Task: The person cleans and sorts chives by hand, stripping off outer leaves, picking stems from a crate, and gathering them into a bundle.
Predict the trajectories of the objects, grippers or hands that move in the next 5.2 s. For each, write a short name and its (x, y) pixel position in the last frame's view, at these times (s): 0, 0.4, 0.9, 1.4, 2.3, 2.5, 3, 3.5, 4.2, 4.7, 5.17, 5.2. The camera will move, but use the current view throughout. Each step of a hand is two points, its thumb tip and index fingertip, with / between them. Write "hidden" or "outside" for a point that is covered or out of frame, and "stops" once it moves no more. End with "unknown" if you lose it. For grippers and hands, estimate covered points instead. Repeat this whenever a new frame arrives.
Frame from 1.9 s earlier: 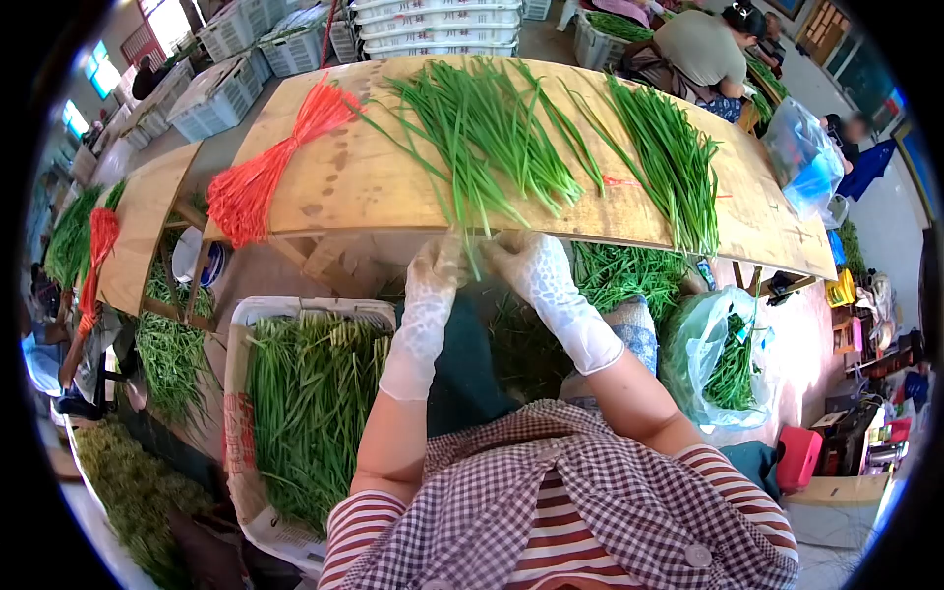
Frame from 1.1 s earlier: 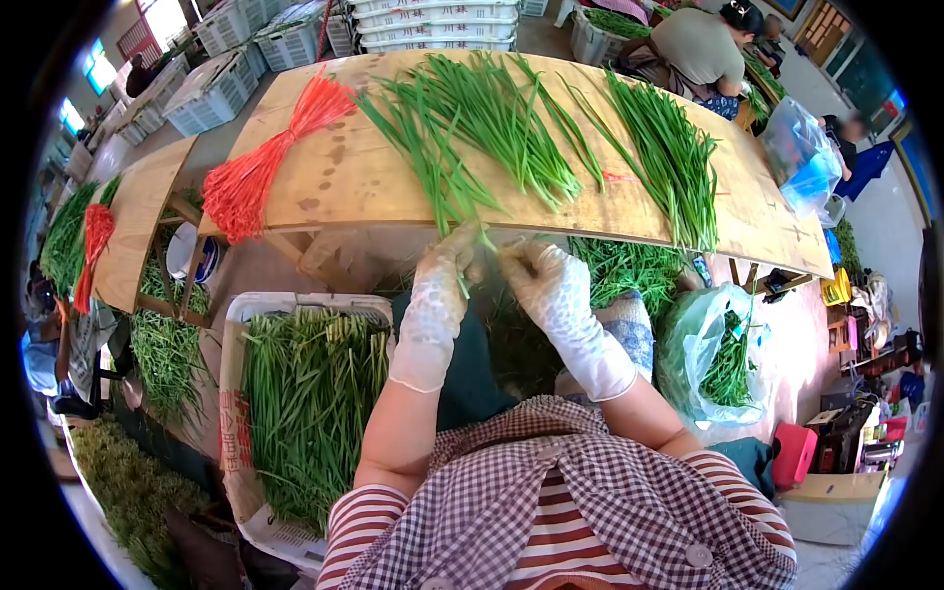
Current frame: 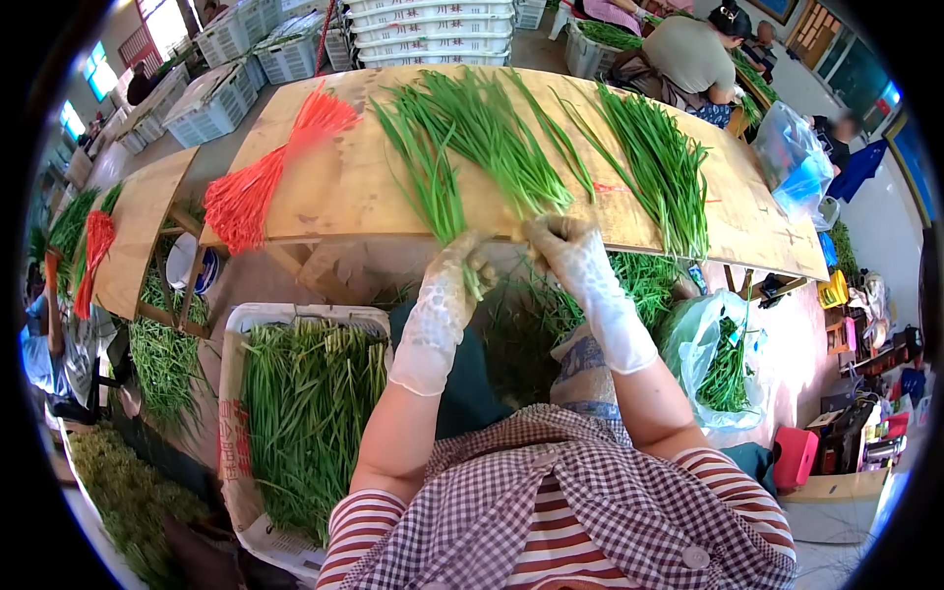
bunch of green chives: (435, 184) (451, 191) (412, 179) (471, 194) (448, 172) (459, 182) (453, 199) (453, 197) (463, 185) (439, 187) (460, 186) (459, 182)
left hand: (473, 232)/(485, 234) (496, 242)/(506, 242) (452, 203)/(460, 203) (506, 224)/(509, 233) (484, 206)/(489, 210) (502, 222)/(505, 226) (493, 236)/(501, 238) (494, 231)/(494, 232) (502, 202)/(504, 205) (496, 214)/(503, 230) (506, 227)/(510, 225) (505, 223)/(508, 221)
right hand: (528, 226)/(526, 239) (525, 254)/(519, 261) (566, 248)/(576, 243) (547, 253)/(532, 260) (554, 226)/(556, 230) (553, 229)/(555, 231) (531, 253)/(532, 260) (529, 279)/(528, 275) (558, 268)/(562, 257) (536, 240)/(549, 242) (576, 256)/(571, 257) (584, 260)/(579, 260)

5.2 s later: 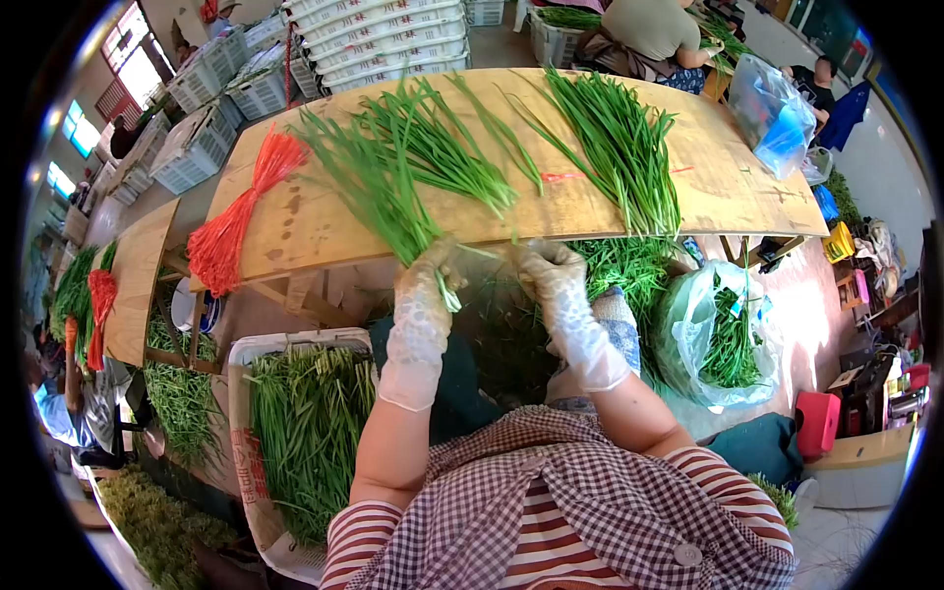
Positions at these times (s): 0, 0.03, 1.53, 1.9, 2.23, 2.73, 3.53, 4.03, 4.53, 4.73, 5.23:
bunch of green chives: (391, 206) (387, 203) (404, 225) (415, 227) (380, 218) (375, 212) (391, 216) (383, 218) (386, 212) (378, 211) (406, 201)
left hand: (440, 238)/(448, 235) (437, 235)/(444, 232) (464, 258)/(469, 256) (466, 260)/(471, 259) (433, 248)/(439, 245) (436, 241)/(440, 237) (456, 250)/(443, 239) (430, 250)/(435, 246) (438, 255)/(444, 254) (434, 253)/(441, 251) (458, 234)/(461, 231)
right hand: (512, 257)/(510, 258) (519, 260)/(518, 260) (514, 273)/(495, 279) (498, 270)/(491, 272) (502, 312)/(506, 302) (511, 199)/(512, 193) (504, 280)/(516, 270) (471, 288)/(469, 298) (487, 232)/(503, 229) (522, 211)/(527, 211) (494, 241)/(509, 237)

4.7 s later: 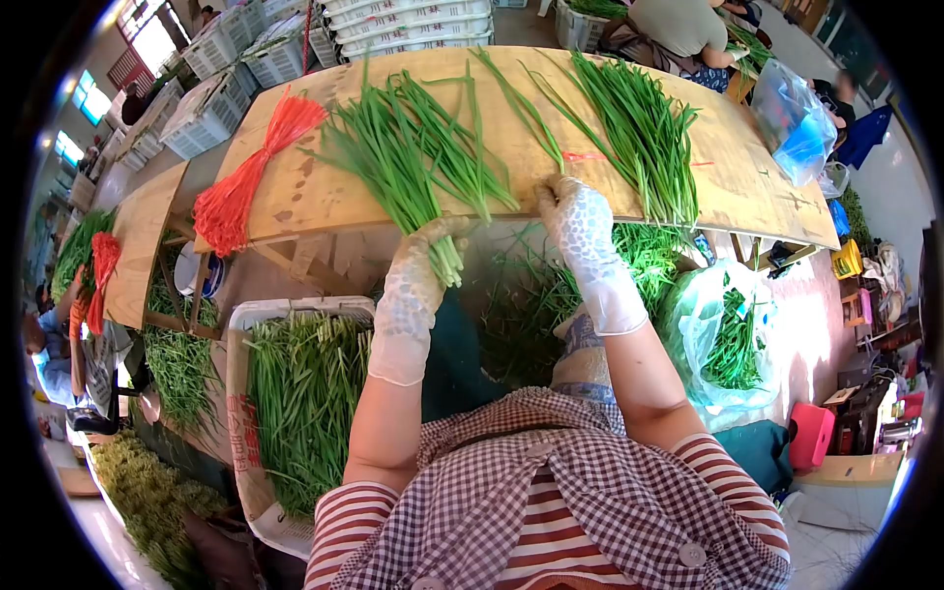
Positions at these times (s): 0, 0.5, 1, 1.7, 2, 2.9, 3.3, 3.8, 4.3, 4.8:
bunch of green chives: (395, 174) (425, 166) (414, 166) (383, 153) (375, 176) (445, 169) (452, 172) (453, 169) (536, 81) (480, 153)
left hand: (451, 220)/(457, 220) (476, 203)/(479, 201) (464, 205)/(467, 203) (391, 178)/(411, 162) (419, 216)/(424, 213) (506, 227)/(506, 224) (507, 231)/(512, 227) (514, 229)/(522, 222) (485, 128)/(515, 128) (538, 191)/(549, 180)
right hand: (543, 186)/(548, 187) (513, 213)/(528, 210) (563, 296)/(579, 291) (545, 215)/(551, 207) (485, 214)/(512, 212) (557, 181)/(570, 187) (557, 154)/(572, 160) (535, 250)/(547, 233) (478, 165)/(494, 113) (572, 221)/(573, 203)

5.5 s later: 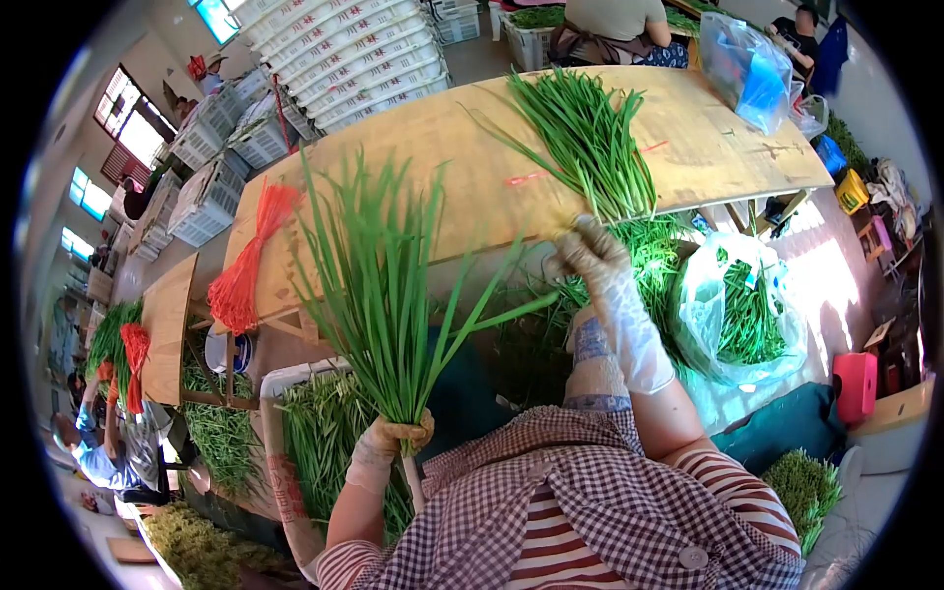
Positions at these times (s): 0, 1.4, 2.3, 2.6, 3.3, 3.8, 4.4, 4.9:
bunch of green chives: (386, 317) (585, 136) hidden hidden hidden hidden hidden hidden
left hand: (419, 432)/(421, 429) (541, 355)/(524, 309) (297, 435)/(281, 430) (371, 436)/(338, 421) (364, 443)/(339, 437) (353, 441)/(333, 433) (340, 431)/(328, 419) (334, 416)/(327, 415)
right hand: (561, 238)/(568, 221) (622, 156)/(635, 153) (355, 400)/(340, 376) (370, 395)/(366, 374) (339, 419)/(346, 401) (346, 407)/(354, 393) (344, 408)/(353, 393) (329, 421)/(332, 404)

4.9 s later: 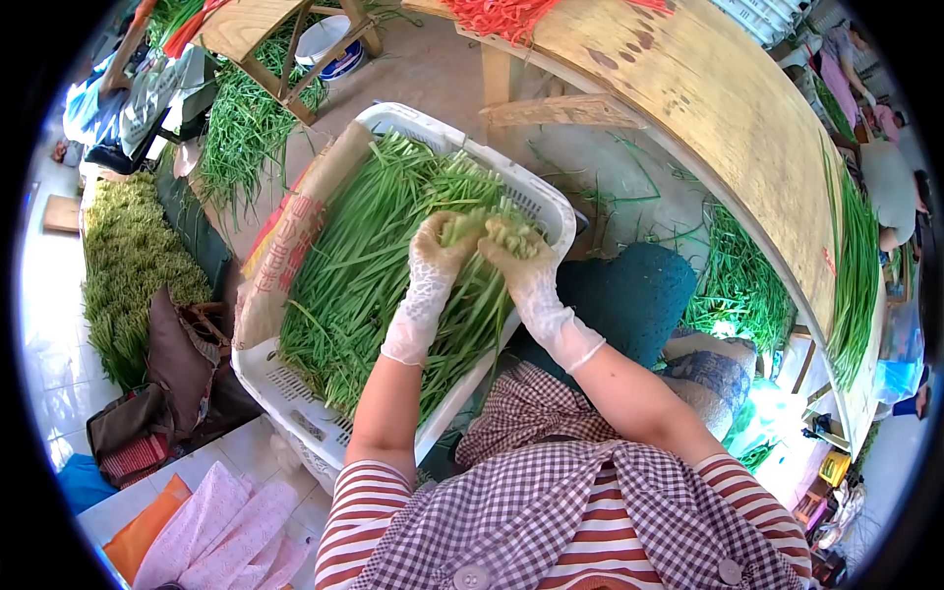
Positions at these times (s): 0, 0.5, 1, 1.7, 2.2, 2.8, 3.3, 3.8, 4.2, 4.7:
thick bunch of green chives: (472, 280) (470, 283) (475, 315) (508, 367) hidden (867, 299) (875, 319) (878, 285) (825, 360) hidden
left hand: (477, 233)/(459, 220) (480, 220)/(465, 207) (509, 236)/(504, 210) (319, 330)/(281, 295) (527, 324)/(500, 278) (720, 302)/(725, 321) (769, 370)/(777, 356) (453, 301)/(444, 287) (807, 287)/(821, 281) unknown
right hand: (483, 243)/(496, 222) (447, 277)/(468, 252) (484, 283)/(484, 261) (647, 186)/(625, 153) (825, 224)/(839, 202) (842, 374)/(864, 375) (858, 367)/(876, 373) (866, 335)/(884, 339) (733, 520)/(748, 518) unknown

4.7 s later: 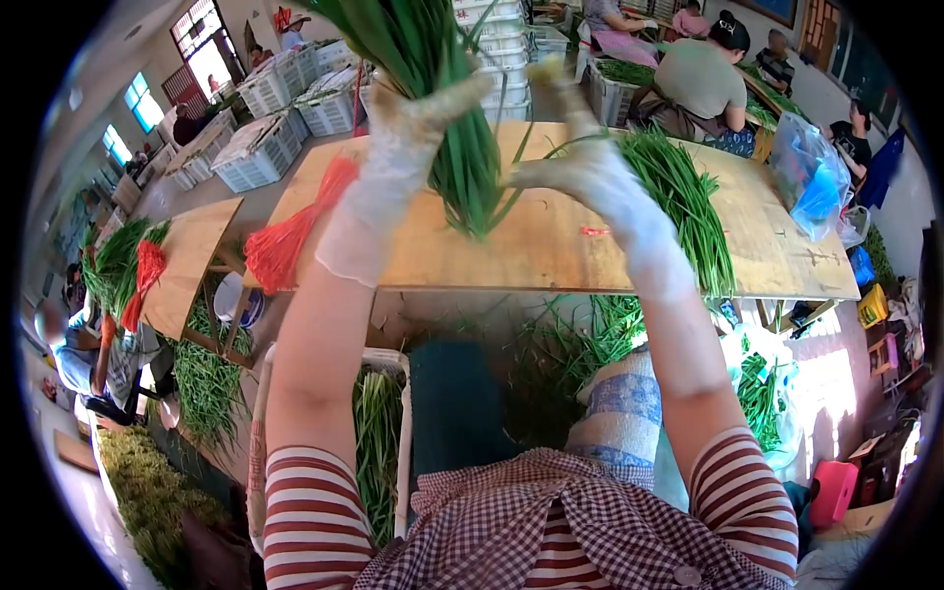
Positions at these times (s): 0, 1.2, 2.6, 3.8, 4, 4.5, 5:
thick bunch of green chives: (435, 88) (409, 242) (470, 364) (476, 356) (483, 360) (484, 352) (466, 315)
left hand: (493, 89)/(466, 57) (274, 205)/(290, 196) (381, 322)/(384, 341) (386, 318)/(391, 335) (399, 318)/(408, 335) (394, 317)/(401, 332) (375, 319)/(389, 311)
right hand: (504, 183)/(551, 69) (538, 301)/(537, 260) (570, 372)/(573, 355) (608, 355)/(602, 345) (582, 350)/(578, 343) (581, 336)/(589, 307) (575, 343)/(590, 321)

